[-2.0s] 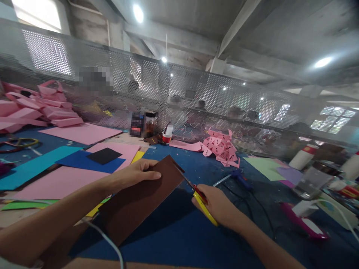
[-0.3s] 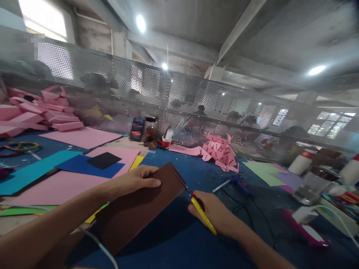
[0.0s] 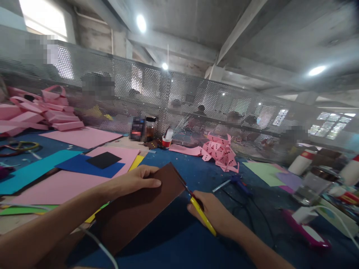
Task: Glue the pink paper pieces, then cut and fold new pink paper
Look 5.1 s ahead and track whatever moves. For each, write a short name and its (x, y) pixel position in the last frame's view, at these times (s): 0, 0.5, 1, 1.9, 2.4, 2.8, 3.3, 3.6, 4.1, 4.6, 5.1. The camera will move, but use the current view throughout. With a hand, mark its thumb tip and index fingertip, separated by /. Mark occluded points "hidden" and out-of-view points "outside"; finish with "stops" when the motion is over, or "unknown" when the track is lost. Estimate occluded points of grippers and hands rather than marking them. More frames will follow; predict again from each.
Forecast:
yellow and red scissors: (195, 201) (194, 201) (194, 202) (193, 201) (193, 202) (193, 202) (193, 202) (192, 203) (193, 203) (197, 190) (197, 186)
right hand: (190, 206)/(197, 210) (190, 205)/(196, 211) (191, 206)/(197, 212) (191, 207)/(196, 213) (190, 206)/(195, 211) (191, 207)/(195, 213) (192, 207)/(198, 219) (190, 209)/(195, 217) (190, 209)/(198, 219) (188, 193)/(190, 204) (189, 191)/(191, 201)

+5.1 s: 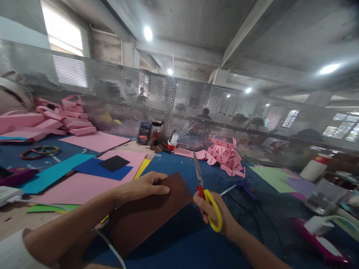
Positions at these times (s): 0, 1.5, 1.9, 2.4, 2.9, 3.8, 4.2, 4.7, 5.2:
yellow and red scissors: (203, 191) (209, 189) (208, 191) (206, 191) (204, 192) (212, 186) (215, 184) (214, 185) (213, 187)
brown paper sheet: (149, 213) (139, 152) (141, 157) stops
left hand: (173, 190)/(174, 193) (138, 152)/(137, 153) (166, 183)/(168, 181) (173, 196)/(176, 198) (176, 193)/(176, 197) (186, 193)/(181, 197) (185, 192)/(181, 195) (184, 185)/(179, 189) (184, 191)/(182, 191)
right hand: (194, 195)/(197, 205) (199, 192)/(201, 196) (199, 194)/(201, 199) (198, 196)/(199, 200) (197, 197)/(198, 203) (203, 189)/(204, 195) (206, 186)/(206, 192) (205, 187)/(204, 192) (204, 188)/(205, 195)

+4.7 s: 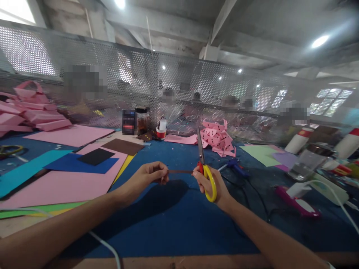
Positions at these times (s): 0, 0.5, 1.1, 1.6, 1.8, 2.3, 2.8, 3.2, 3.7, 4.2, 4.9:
yellow and red scissors: (203, 167) (202, 169) (194, 174) (196, 172) (195, 173) (194, 174) (192, 175) (196, 173) (190, 180) (189, 182) (189, 184)
thin brown paper strip: (180, 172) (180, 174) (179, 181) (179, 182) (180, 185) (179, 184) (179, 188) (171, 172) (164, 162) stops
left hand: (170, 171)/(167, 175) (172, 177)/(170, 176) (176, 182)/(174, 186) (173, 184)/(172, 188) (176, 186)/(175, 188) (176, 187)/(175, 190) (178, 190)/(178, 192) (171, 174)/(171, 175) (162, 164)/(165, 164) stops
right hand: (194, 171)/(194, 175) (193, 171)/(195, 178) (187, 179)/(189, 183) (187, 179)/(189, 183) (187, 181)/(188, 184) (185, 182)/(187, 187) (184, 183)/(185, 188) (189, 181)/(188, 180) (192, 185)/(192, 182) (190, 188)/(191, 187) (189, 189)/(193, 189)

